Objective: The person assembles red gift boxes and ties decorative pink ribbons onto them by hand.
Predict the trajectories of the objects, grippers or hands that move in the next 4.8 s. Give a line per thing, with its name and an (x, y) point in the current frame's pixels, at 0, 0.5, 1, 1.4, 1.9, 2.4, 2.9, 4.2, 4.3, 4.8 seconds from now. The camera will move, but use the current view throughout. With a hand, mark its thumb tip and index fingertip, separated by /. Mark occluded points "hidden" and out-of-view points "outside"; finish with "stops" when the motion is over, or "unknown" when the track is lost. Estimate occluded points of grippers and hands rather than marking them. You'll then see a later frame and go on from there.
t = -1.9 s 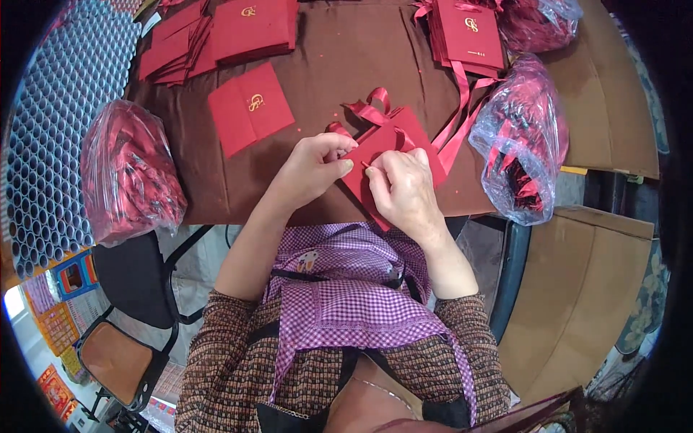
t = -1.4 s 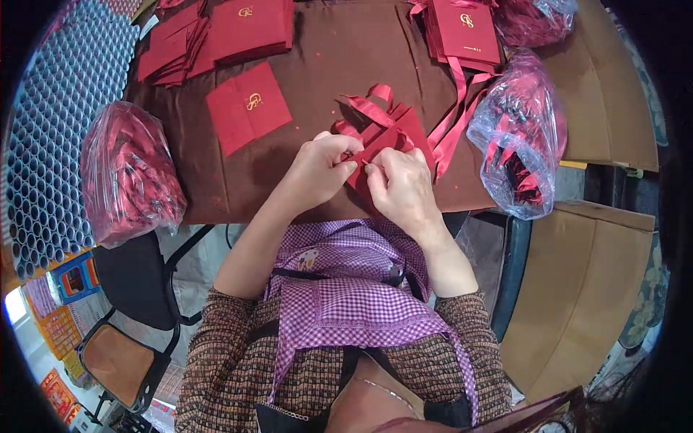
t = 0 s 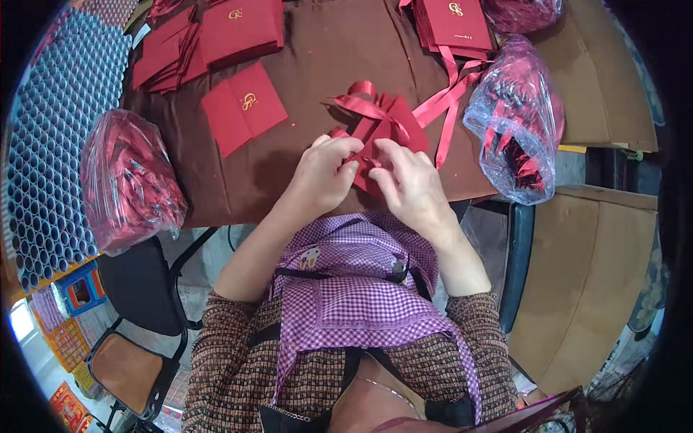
red paper gift bag with gold logo: (381, 146) (389, 165) (402, 178) (404, 188) (390, 191) (391, 198) (389, 194) (383, 179) (387, 177) (375, 165)
pink satin ribbon: (396, 132) (383, 160) (402, 187) (421, 196) (413, 202) (413, 203) (409, 206) (390, 159) (393, 155) (357, 131)
left hand: (353, 164)/(360, 145) (358, 172)/(373, 159) (364, 173)/(378, 146) (370, 174)/(385, 146) (365, 168)/(381, 144) (364, 178)/(382, 158) (359, 182)/(381, 159) (343, 156)/(358, 137) (345, 159)/(359, 140) (326, 146)/(338, 131)
right hand: (375, 173)/(380, 155) (381, 173)/(386, 170) (384, 161)/(385, 162) (387, 163)/(385, 160) (384, 165)/(378, 165) (382, 175)/(376, 176) (387, 161)/(382, 164) (394, 138)/(400, 142) (397, 132)/(402, 140) (400, 194)/(371, 167)

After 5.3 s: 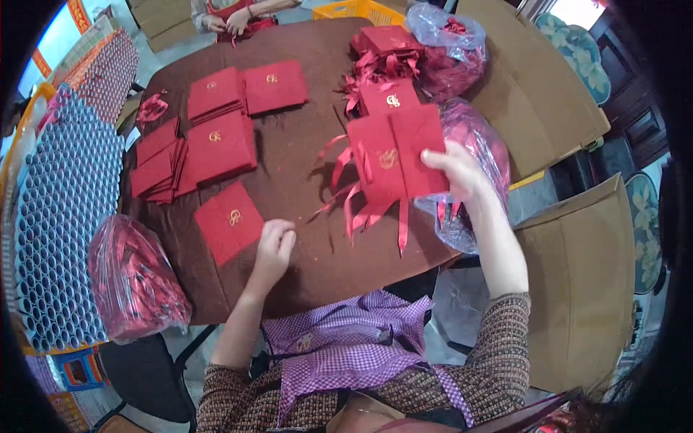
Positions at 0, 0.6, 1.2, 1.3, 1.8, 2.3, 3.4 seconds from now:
red paper gift bag with gold logo: (397, 154) (384, 111) (391, 106) stops
red paper gift bag with gold logo: (230, 222) (230, 222) (230, 222) (230, 222) (235, 225) (242, 237) (323, 263)
pink satin ribbon: (363, 162) (380, 88) (380, 83) (380, 83) (380, 83) (380, 83) hidden
pink satin ribbon: (393, 180) (393, 180) (393, 180) (393, 180) (376, 192) (363, 210) (369, 219)
left hand: (287, 233)/(289, 227) (290, 243)/(291, 237) (286, 242)/(286, 234) (291, 245)/(290, 236) (246, 218)/(250, 189) (247, 222)/(244, 202) (314, 246)/(314, 232)
right hand: (424, 150)/(413, 138) (398, 134)/(381, 111) (386, 151)/(372, 128) (375, 188)/(362, 172) (380, 207)/(379, 202) (380, 237)/(373, 229) (367, 244)/(364, 238)

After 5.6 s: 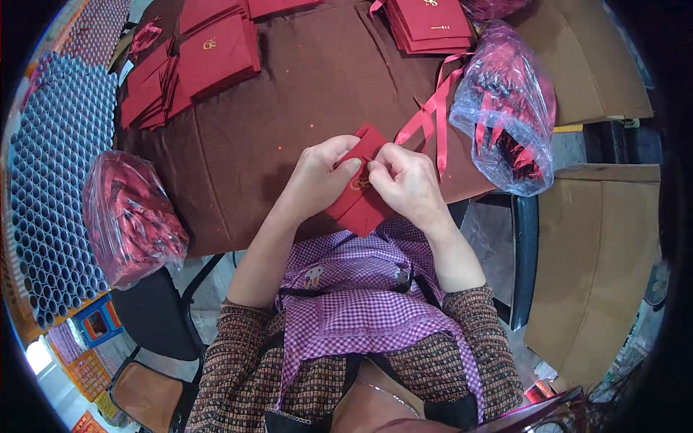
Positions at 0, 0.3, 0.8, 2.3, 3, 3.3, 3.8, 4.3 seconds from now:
red paper gift bag with gold logo: (363, 184) (361, 185) (362, 186) (366, 198) (364, 196) (358, 197) (361, 201) (377, 189)
pink satin ribbon: (379, 160) (375, 162) (373, 162) (376, 164) (374, 161) (364, 158) (357, 145) (363, 138)
left hand: (353, 163)/(360, 145) (356, 165)/(360, 146) (360, 175)/(367, 157) (331, 187)/(325, 170) (332, 188)/(323, 176) (323, 185)/(314, 178) (346, 176)/(342, 168) (341, 178)/(339, 172)
right hand: (376, 164)/(384, 167) (376, 162)/(384, 165) (374, 164)/(381, 168) (423, 137)/(433, 140) (421, 135)/(432, 128) (420, 134)/(427, 129) (368, 169)/(365, 166) (388, 164)/(384, 155)

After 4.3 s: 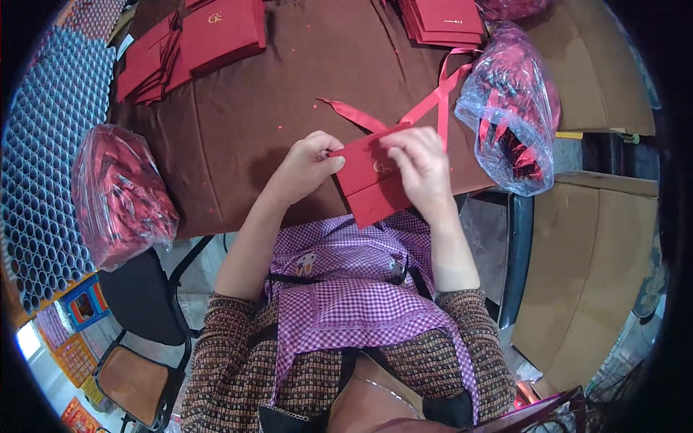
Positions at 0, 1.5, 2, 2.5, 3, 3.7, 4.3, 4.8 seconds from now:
red paper gift bag with gold logo: (379, 175) (381, 179) (381, 179) (382, 181) (386, 183) (382, 181) (382, 188) (379, 201)
pink satin ribbon: (368, 122) (376, 127) (375, 128) (375, 130) (378, 132) (374, 129) (376, 136) (353, 176)
left hand: (341, 162)/(340, 156) (348, 161)/(347, 154) (346, 161)/(345, 155) (345, 162)/(347, 153) (350, 163)/(349, 156) (349, 164)/(351, 156) (353, 171)/(364, 164) (312, 140)/(314, 145)
right hand: (392, 151)/(388, 142) (362, 166)/(369, 166) (361, 167)/(368, 167) (363, 166)/(367, 165) (365, 169)/(371, 171) (380, 158)/(375, 145) (379, 171)/(377, 167) (388, 187)/(388, 187)

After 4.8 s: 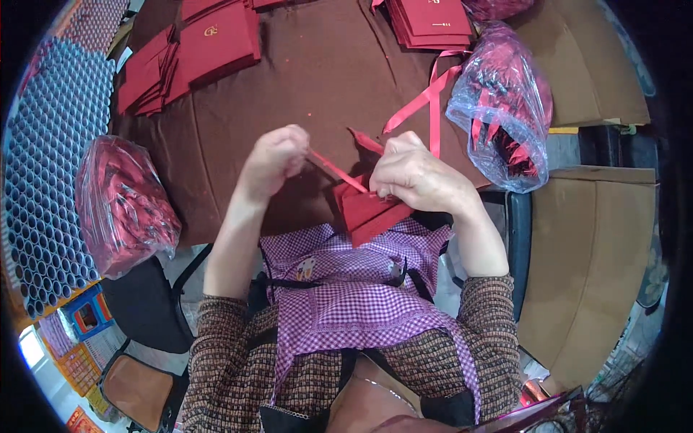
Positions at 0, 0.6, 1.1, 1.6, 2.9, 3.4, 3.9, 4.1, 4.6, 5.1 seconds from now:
red paper gift bag with gold logo: (375, 204) (327, 184) (317, 177) (331, 199) (330, 161) (332, 170) (337, 171) (335, 171) (345, 180) (349, 179)
pink satin ribbon: (349, 180) (349, 149) (337, 143) (337, 156) (336, 106) (342, 112) (346, 113) (343, 113) (333, 124) (324, 134)
pink satin ribbon: (422, 99) (422, 99) (422, 99) (422, 99) (405, 100) (411, 104) (415, 110) (414, 113) (420, 116) (386, 150)
left hand: (308, 146)/(310, 152) (315, 156)/(327, 139) (319, 154)/(325, 139) (319, 144)/(336, 144) (311, 129)/(313, 119) (325, 139)/(324, 124) (335, 141)/(339, 129) (332, 142)/(341, 129) (342, 143)/(347, 139) (273, 126)/(271, 119)
right hand: (383, 190)/(382, 189) (362, 142)/(353, 141) (348, 141)/(344, 137) (340, 149)/(334, 141) (372, 136)/(369, 127) (347, 137)/(350, 132) (349, 138)/(354, 136) (355, 137)/(355, 131) (362, 140)/(360, 136) (398, 113)/(393, 96)

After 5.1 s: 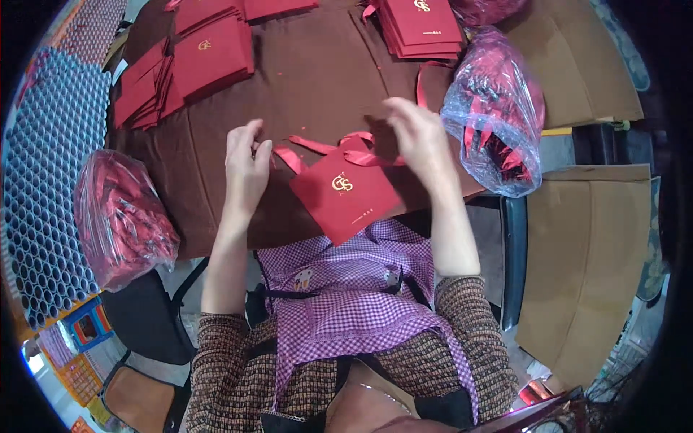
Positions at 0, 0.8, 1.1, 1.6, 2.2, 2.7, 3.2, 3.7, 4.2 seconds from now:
red paper gift bag with gold logo: (345, 191) (351, 196) (348, 198) (355, 194) (356, 189) (353, 189) (356, 188) (379, 205) (389, 198)
pink satin ribbon: (319, 146) (322, 149) (320, 152) (324, 158) (327, 152) (327, 151) (333, 151) hidden hidden
pink satin ribbon: (381, 161) (393, 144) (356, 154) (353, 150) (374, 151) (374, 151) (381, 153) (381, 179) (395, 169)
left hand: (270, 139)/(267, 132) (310, 187)/(307, 174) (311, 187)/(307, 178) (319, 189)/(322, 172) (324, 186)/(327, 170) (324, 185)/(328, 172) (333, 186)/(339, 172) (361, 186)/(368, 179) (370, 185)/(366, 178)
right hand: (392, 124)/(387, 108) (454, 152)/(445, 127) (366, 172)/(363, 164) (351, 157)/(349, 150) (351, 186)/(355, 185) (350, 183)/(356, 186) (350, 184)/(357, 185) (384, 168)/(385, 165) (384, 162)/(376, 163)

